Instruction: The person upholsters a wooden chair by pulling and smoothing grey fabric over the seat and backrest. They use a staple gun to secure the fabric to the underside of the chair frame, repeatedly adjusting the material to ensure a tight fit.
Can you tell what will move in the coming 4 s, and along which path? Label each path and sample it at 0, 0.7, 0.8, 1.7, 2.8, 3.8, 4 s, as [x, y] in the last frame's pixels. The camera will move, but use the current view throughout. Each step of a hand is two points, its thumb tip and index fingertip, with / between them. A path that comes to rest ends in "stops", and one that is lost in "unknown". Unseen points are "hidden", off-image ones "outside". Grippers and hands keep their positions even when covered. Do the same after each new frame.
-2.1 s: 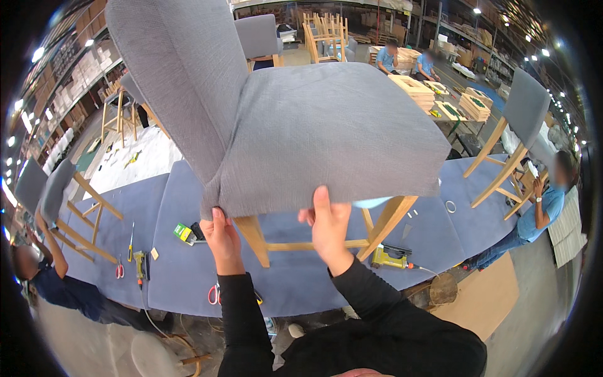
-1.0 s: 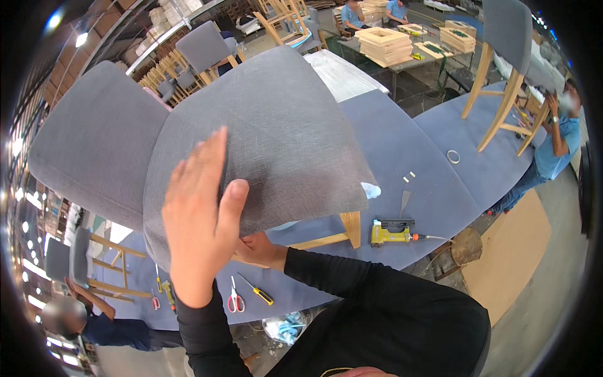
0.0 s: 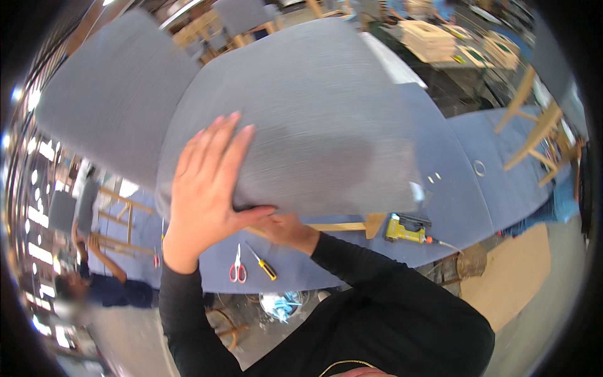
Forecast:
grey upholstered wooden chair: [283, 141] [257, 141] [255, 134] [230, 118] [252, 98] [239, 101] [245, 101]
yellow pneumatic staple gun: [407, 228] [407, 228] [407, 228] [405, 226] [286, 196] [299, 205] [397, 236]
left hand: [261, 207]/[247, 130] [260, 181]/[254, 118] [261, 163]/[254, 100] [260, 115]/[253, 60] [249, 101]/[252, 53] [242, 117]/[247, 65] [251, 121]/[256, 66]
right hand: [250, 225]/[245, 220] [252, 153]/[248, 147] [258, 154]/[255, 149] [412, 224]/[406, 228] [286, 181]/[286, 162] [290, 188]/[295, 164] [376, 233]/[393, 202]

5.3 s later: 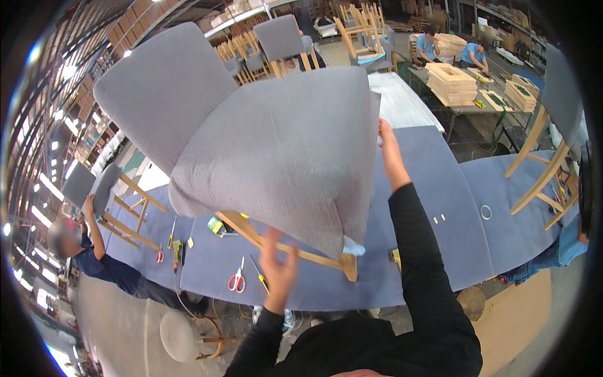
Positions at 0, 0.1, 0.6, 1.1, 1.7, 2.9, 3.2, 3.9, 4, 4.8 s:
grey upholstered wooden chair: [278, 160] [272, 160] [289, 169] [268, 168] [233, 181] [235, 185] [256, 179] [230, 187] [255, 170] [282, 165]
left hand: [291, 253]/[269, 234] [329, 272]/[307, 250] [336, 290]/[327, 285] [242, 259]/[238, 249] [187, 207]/[200, 205] [185, 217]/[193, 209] [190, 211]/[197, 201] [196, 209]/[204, 202] [196, 210]/[203, 203] [180, 219]/[183, 211]
right hand: [379, 126]/[370, 123] [370, 118]/[361, 117] [402, 154]/[391, 156] [370, 202]/[369, 191] [336, 139]/[334, 109] [215, 163]/[218, 144] [186, 108]/[196, 100] [334, 181]/[323, 173] [410, 166]/[395, 169] [379, 134]/[366, 145]

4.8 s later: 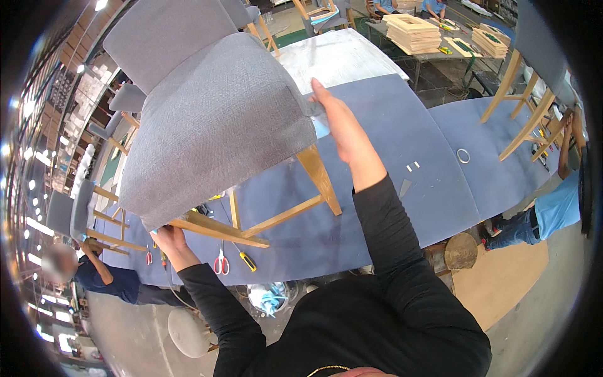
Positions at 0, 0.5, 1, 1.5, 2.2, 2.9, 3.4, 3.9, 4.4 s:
grey upholstered wooden chair: [226, 137] [226, 141] [244, 129] [248, 131] [249, 134] [231, 93] [225, 76] [224, 79] [225, 73]
yellow pneumatic staple gun: [375, 223] [375, 223] [375, 223] [375, 223] [375, 223] [375, 223] [375, 223] [385, 219] [339, 189]
left hand: [148, 214]/[151, 205] [148, 214]/[152, 205] [158, 209]/[159, 201] [156, 209]/[159, 201] [127, 213]/[124, 213] [187, 128]/[166, 89] [186, 110]/[165, 75] [186, 115]/[163, 80] [187, 100]/[167, 67]
right hand: [316, 84]/[307, 98] [291, 67]/[275, 70] [251, 202]/[248, 201] [218, 185]/[227, 197] [221, 182]/[222, 177] [216, 139]/[214, 132] [380, 218]/[371, 221] [394, 202]/[387, 201] [361, 176]/[350, 169]

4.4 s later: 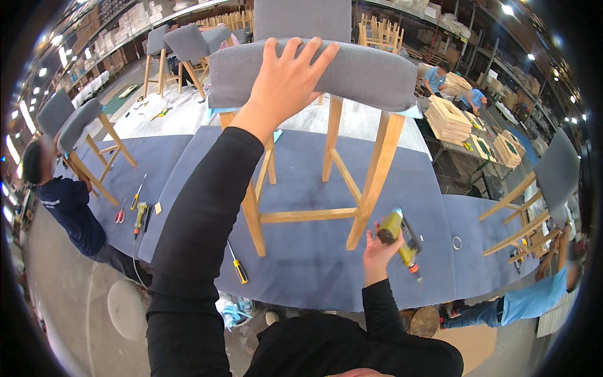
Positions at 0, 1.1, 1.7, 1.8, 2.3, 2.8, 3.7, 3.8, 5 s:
grey upholstered wooden chair: [311, 80] [312, 92] [323, 101] [325, 102] [353, 128] [334, 159] [327, 153] stops
yellow pneumatic staple gun: [399, 238] [328, 168] [404, 237] [408, 248] [394, 251] stops
left hand: [314, 89]/[335, 48] [311, 102]/[355, 80] [320, 120]/[361, 96] [319, 128]/[357, 105] [302, 166]/[329, 145] [260, 227]/[237, 212] [254, 332]/[249, 330] [255, 332]/[249, 330] [257, 338]/[257, 331]
right hand: [400, 232]/[391, 223] [311, 162]/[320, 146] [391, 230]/[403, 220] [401, 240]/[405, 233] [381, 206]/[369, 202] [351, 268]/[341, 267] [328, 372]/[338, 367] [325, 376]/[336, 369] [349, 326]/[347, 321]

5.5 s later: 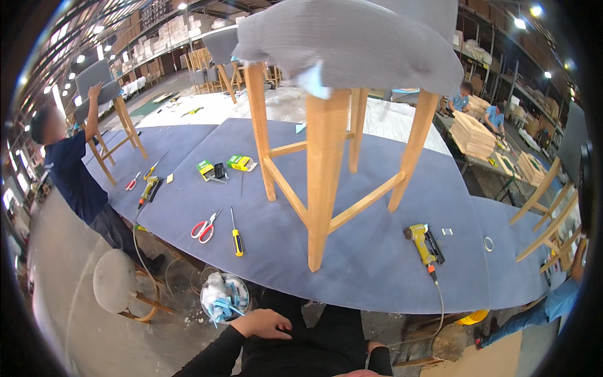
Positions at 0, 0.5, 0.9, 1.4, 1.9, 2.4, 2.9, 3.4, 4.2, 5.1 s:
left hand: [288, 338]/[286, 329] [317, 330]/[315, 329] [309, 326]/[306, 324] [281, 202]/[283, 194] [281, 54]/[287, 41] [295, 37]/[292, 26] [326, 38]/[314, 26] [279, 85]/[285, 88] [298, 77]/[301, 110] [301, 51]/[332, 66]
right hand: [363, 346]/[365, 346] [380, 230]/[381, 210] [347, 62]/[362, 23] [367, 54]/[359, 28] [383, 37]/[380, 30] [345, 26]/[358, 28] [340, 20]/[367, 31] [346, 99]/[360, 90] [360, 71]/[342, 127] [341, 79]/[338, 126]

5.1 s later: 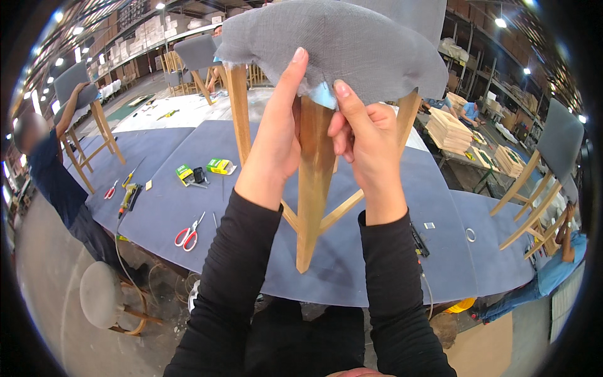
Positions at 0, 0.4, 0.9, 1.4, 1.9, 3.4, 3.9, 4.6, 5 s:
grey upholstered wooden chair: [330, 61] [334, 62] [308, 57] [328, 57] [328, 57] [330, 63] [331, 57] stops
left hand: [304, 55]/[332, 71] [332, 59]/[355, 70] [317, 58]/[345, 72] [351, 71]/[368, 78] [346, 79]/[360, 99] [349, 93]/[363, 99] [341, 84]/[353, 95] [341, 87]/[349, 102] [345, 83]/[352, 101]
right hand: [341, 84]/[336, 131] [379, 97]/[366, 137] [372, 86]/[356, 120] [402, 98]/[385, 121] [396, 98]/[372, 147] [380, 98]/[369, 134] [376, 97]/[370, 141] [376, 105]/[374, 156] [382, 102]/[372, 150]

